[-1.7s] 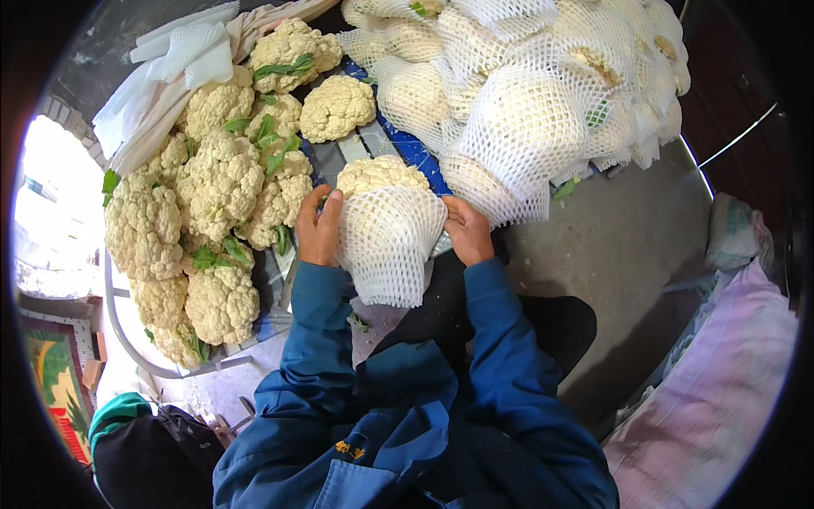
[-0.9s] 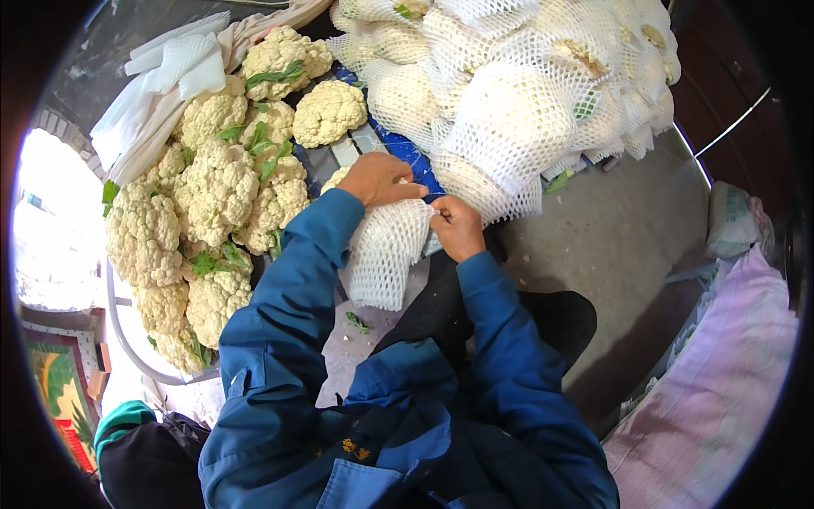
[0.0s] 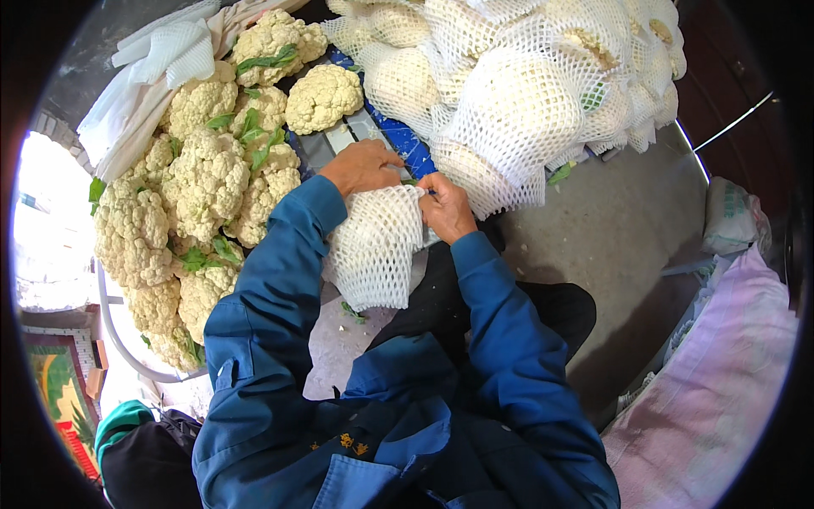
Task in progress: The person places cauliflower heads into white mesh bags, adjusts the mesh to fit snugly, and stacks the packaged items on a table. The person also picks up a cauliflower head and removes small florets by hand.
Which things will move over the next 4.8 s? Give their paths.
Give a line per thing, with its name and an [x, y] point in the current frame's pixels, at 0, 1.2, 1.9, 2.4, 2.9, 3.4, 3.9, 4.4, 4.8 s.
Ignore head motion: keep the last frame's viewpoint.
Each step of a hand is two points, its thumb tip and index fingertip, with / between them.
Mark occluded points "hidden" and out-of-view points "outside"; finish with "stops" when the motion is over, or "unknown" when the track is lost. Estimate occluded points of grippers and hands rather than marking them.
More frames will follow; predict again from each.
cauliflower head: [374, 214] [367, 216] [357, 217] [353, 217] [349, 219] [349, 221] [351, 229] stops
white foam mesh sleeve: [375, 242] [372, 242] [366, 240] [366, 243] [361, 245] [361, 248] [341, 251] stops
left hand: [395, 180]/[393, 171] [388, 172]/[387, 172] [325, 182]/[315, 159] [327, 255]/[301, 228] [403, 306]/[411, 300] [352, 294]/[349, 278] [289, 263]/[296, 248] [314, 276]/[306, 260] [317, 273]/[306, 258]
right hand: [423, 197]/[418, 190] [416, 193]/[413, 178] [412, 228]/[418, 200] [411, 216]/[419, 189] [366, 196]/[370, 165] [354, 191]/[370, 168] [374, 225]/[393, 201] [348, 225]/[356, 212] [341, 215]/[354, 203]

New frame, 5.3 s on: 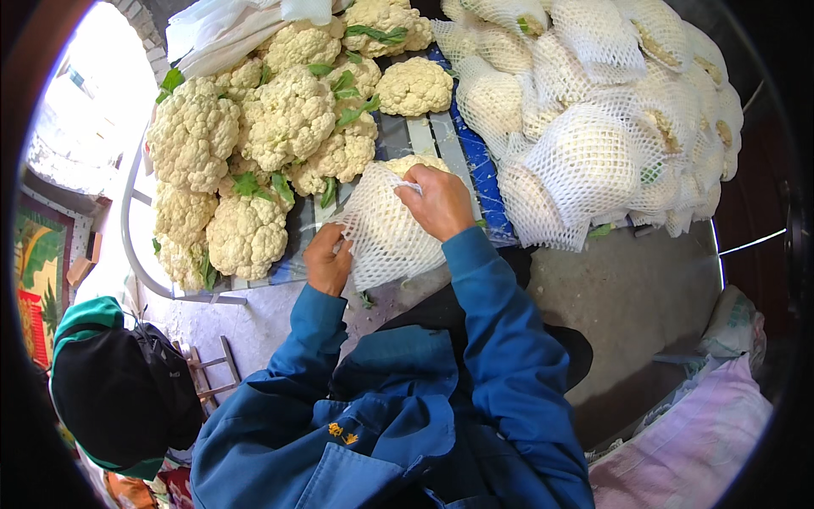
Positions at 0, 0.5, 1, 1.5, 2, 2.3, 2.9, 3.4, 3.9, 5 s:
cauliflower head: [403, 211] [403, 213] [403, 213] [404, 212] [403, 212] [407, 208] [413, 208] [417, 204] [419, 202] [423, 218]
white foam mesh sleeve: [389, 229] [395, 224] [397, 226] [400, 227] [399, 224] [404, 214] [410, 217] [413, 214] [415, 212] [418, 224]
left hand: [346, 243]/[343, 225] [350, 244]/[358, 207] [353, 225]/[381, 193] [358, 233]/[381, 188] [380, 229]/[374, 175] [385, 222]/[373, 175] [385, 201]/[383, 173] [393, 210]/[392, 177] [400, 218]/[387, 172] [404, 162]/[414, 158]
right hand: [398, 190]/[410, 184] [411, 174]/[420, 173] [412, 175]/[423, 172] [397, 192]/[413, 178] [399, 169]/[410, 163] [416, 156]/[429, 154] [406, 162]/[421, 152] [403, 155]/[412, 148] [412, 144]/[423, 142] [435, 166]/[446, 159]

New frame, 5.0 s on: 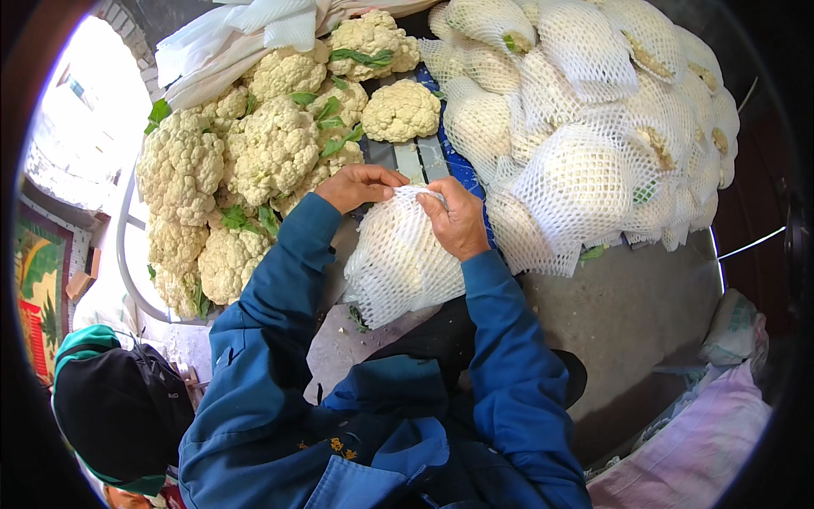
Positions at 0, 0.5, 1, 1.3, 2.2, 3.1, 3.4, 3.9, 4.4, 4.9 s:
cauliflower head: [410, 249] [415, 248] [416, 249] [419, 249] [427, 255] [442, 258] [450, 257] [458, 261] [466, 262] [461, 267]
white foam mesh sleeve: [404, 256] [410, 254] [412, 255] [415, 255] [424, 262] [437, 262] [446, 263] [454, 265] [462, 264] [459, 270]
left hand: [390, 193]/[400, 188] [404, 175]/[404, 175] [405, 179]/[412, 177] [393, 192]/[404, 189] [395, 204]/[402, 201] [420, 190]/[422, 191] [427, 190]/[428, 191] [447, 189]/[447, 188] [473, 181]/[471, 179] [485, 195]/[485, 200]
right hand: [420, 197]/[431, 190] [431, 197]/[442, 192] [445, 202]/[456, 197] [447, 204]/[459, 199] [461, 211]/[469, 208] [468, 211]/[476, 199] [487, 201]/[489, 200] [505, 209]/[505, 209] [514, 217]/[514, 219] [517, 216]/[515, 215]

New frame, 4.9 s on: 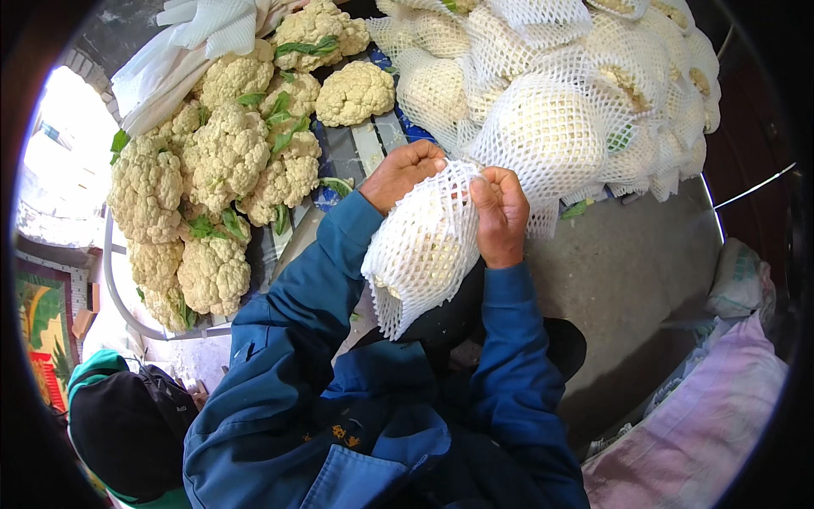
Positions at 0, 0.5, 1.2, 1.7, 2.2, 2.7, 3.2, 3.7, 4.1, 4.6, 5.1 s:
cauliflower head: [426, 242] [428, 240] [400, 226] [385, 202] [385, 198] [388, 199] [389, 192] [388, 182] stops
white foam mesh sleeve: [424, 246] [426, 245] [397, 233] [379, 204] [374, 201] [376, 201] [378, 194] [382, 183] stops
left hand: [442, 163]/[444, 168] [436, 166]/[440, 172] [344, 193]/[355, 170] [353, 183]/[348, 161] [365, 259]/[360, 202] [357, 251]/[371, 207] [364, 238]/[366, 187] [325, 225]/[323, 209] [326, 216]/[334, 197] [346, 213]/[353, 193] [363, 209]/[370, 178]
right hand: [476, 179]/[475, 180] [494, 173]/[492, 173] [429, 158]/[429, 156] [423, 165]/[433, 151] [411, 245]/[430, 232] [402, 257]/[427, 254] [412, 219]/[430, 227] [428, 180]/[440, 189] [429, 179]/[440, 189] [421, 183]/[432, 191] [425, 175]/[435, 184]

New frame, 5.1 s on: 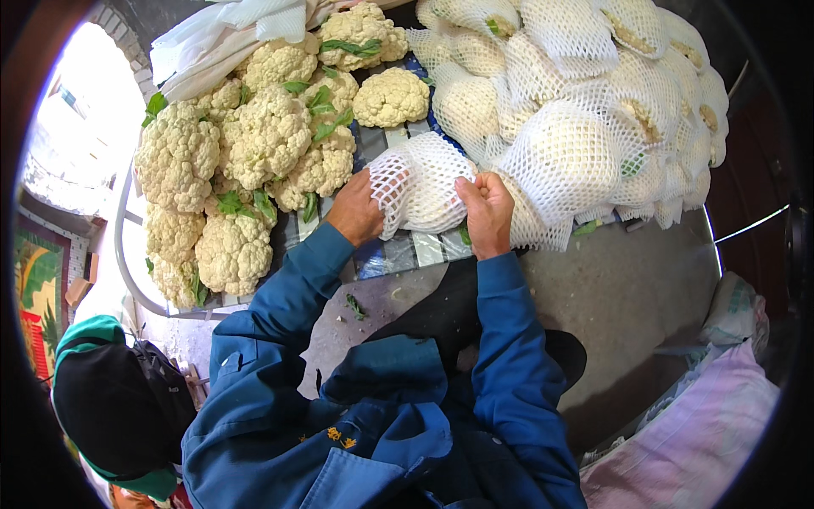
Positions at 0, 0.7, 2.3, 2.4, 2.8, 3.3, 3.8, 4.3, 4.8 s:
cauliflower head: [426, 182] [425, 180] [428, 149] [428, 148] [426, 142] [436, 143] [427, 168] [416, 191] [420, 190]
white foam mesh sleeve: [418, 183] [418, 180] [422, 146] [422, 145] [420, 140] [431, 142] [424, 169] [411, 195] [416, 192]
left hand: [393, 206]/[405, 177] [397, 197]/[413, 169] [390, 140]/[385, 131] [392, 139]/[386, 129] [389, 134]/[389, 123] [389, 141]/[392, 114] [398, 184]/[395, 156] [350, 226]/[359, 213] [420, 215]/[408, 162]
right hand: [458, 181]/[466, 189] [447, 186]/[460, 190] [445, 167]/[455, 163] [445, 163]/[452, 163] [437, 161]/[442, 159] [476, 161]/[480, 168] [464, 197]/[476, 184] [466, 225]/[477, 208] [444, 216]/[462, 198]

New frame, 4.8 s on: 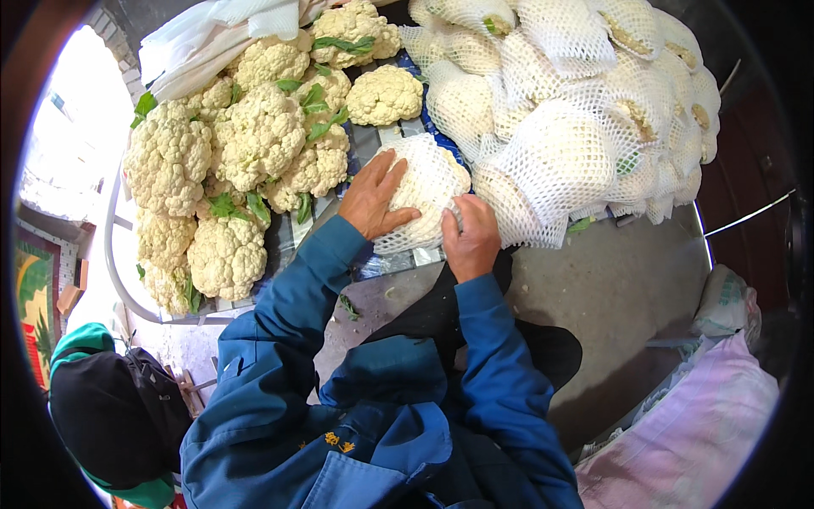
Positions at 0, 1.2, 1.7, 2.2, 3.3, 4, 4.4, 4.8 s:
cauliflower head: [416, 190] [416, 191] [415, 193] [425, 199] [536, 317] [524, 343] [509, 356] [515, 347]
white foam mesh sleeve: [412, 192] [413, 193] [414, 196] [422, 205] [519, 352] [504, 374] [493, 383] [497, 376]
left hand: [416, 215]/[403, 162] [406, 201]/[392, 158] [407, 143]/[388, 136] [408, 164]/[398, 150] [466, 267]/[493, 265] [475, 284]/[494, 294] [484, 296]/[490, 294] [489, 293]/[498, 282]
right hand: [440, 216]/[458, 198] [457, 208]/[471, 196] [453, 225]/[442, 225] [463, 227]/[457, 215] [575, 370]/[581, 334] [556, 394]/[561, 363] [560, 388]/[552, 369] [568, 361]/[557, 351]

